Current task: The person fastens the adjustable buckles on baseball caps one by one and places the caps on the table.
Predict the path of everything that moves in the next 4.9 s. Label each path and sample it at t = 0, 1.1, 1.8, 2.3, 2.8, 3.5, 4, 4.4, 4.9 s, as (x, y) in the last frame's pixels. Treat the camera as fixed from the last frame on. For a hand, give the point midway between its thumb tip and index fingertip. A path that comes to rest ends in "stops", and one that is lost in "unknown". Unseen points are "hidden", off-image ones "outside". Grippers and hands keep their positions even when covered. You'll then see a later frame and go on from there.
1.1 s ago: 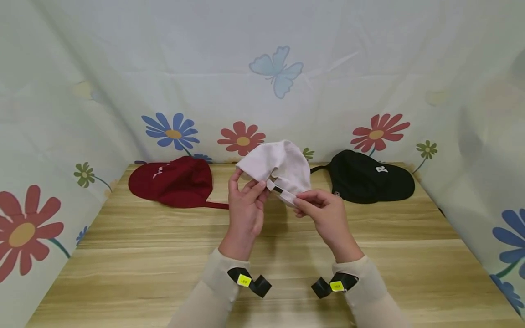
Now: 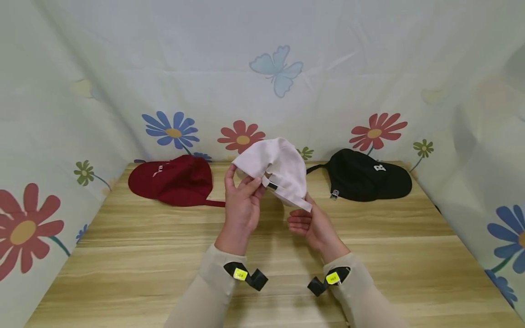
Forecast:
white Colorado baseball cap: (275, 166) (285, 180) (289, 168) (282, 167) (277, 171) (276, 177) stops
left hand: (244, 169) (238, 172) (241, 177) (238, 182) (235, 188) (235, 193) stops
right hand: (293, 202) (301, 191) (308, 174) (303, 170) (299, 174) (296, 182) stops

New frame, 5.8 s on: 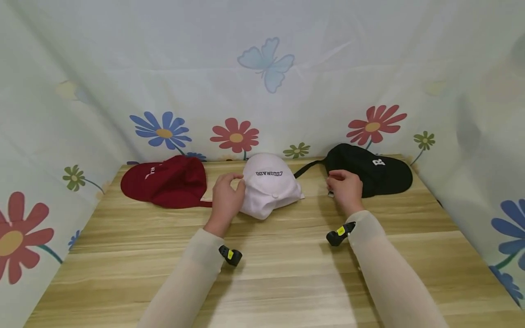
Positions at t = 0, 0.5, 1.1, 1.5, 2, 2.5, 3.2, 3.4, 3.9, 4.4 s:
black baseball cap: (368, 169) (368, 169) (368, 170) (370, 171) (368, 169) (370, 160) (359, 147) (352, 147) (349, 163) (346, 184)
left hand: (240, 178) (268, 173) (285, 182) (287, 186) (290, 186) (295, 182) (296, 170) (299, 169) (303, 176) (299, 191)
right hand: (321, 175) (331, 172) (346, 160) (357, 160) (373, 155) (382, 140) (377, 121) (370, 120) (367, 139) (365, 161)

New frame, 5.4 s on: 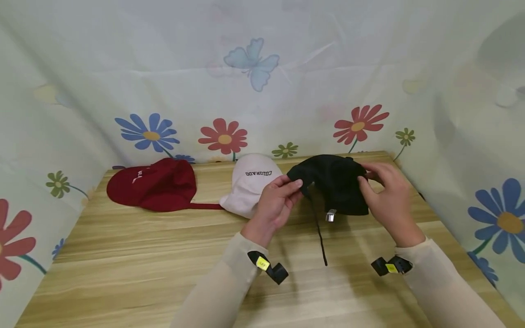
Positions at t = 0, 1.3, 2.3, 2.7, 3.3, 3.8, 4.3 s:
black baseball cap: (332, 182) (334, 176) (333, 172) (330, 165) (326, 162) (325, 158) (322, 157)
right hand: (353, 173) (323, 212) (327, 198) (333, 193) (339, 189) (339, 185) (338, 183)

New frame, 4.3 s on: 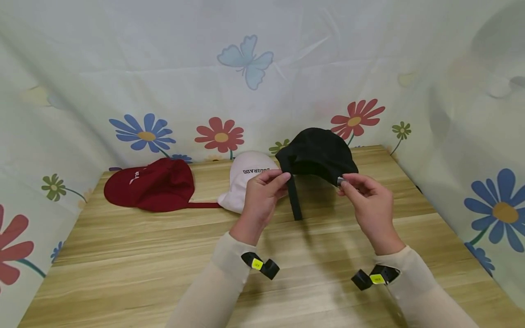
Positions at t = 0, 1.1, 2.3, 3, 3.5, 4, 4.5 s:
right hand: (335, 179) (331, 180) (320, 182) stops

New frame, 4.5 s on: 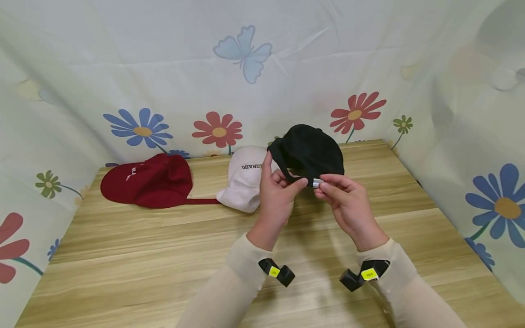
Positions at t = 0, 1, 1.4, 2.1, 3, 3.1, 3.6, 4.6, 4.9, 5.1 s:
right hand: (314, 180) (313, 180) (312, 182) (314, 186) (312, 185) (314, 187) (309, 187) (314, 187) (313, 189) (315, 192)

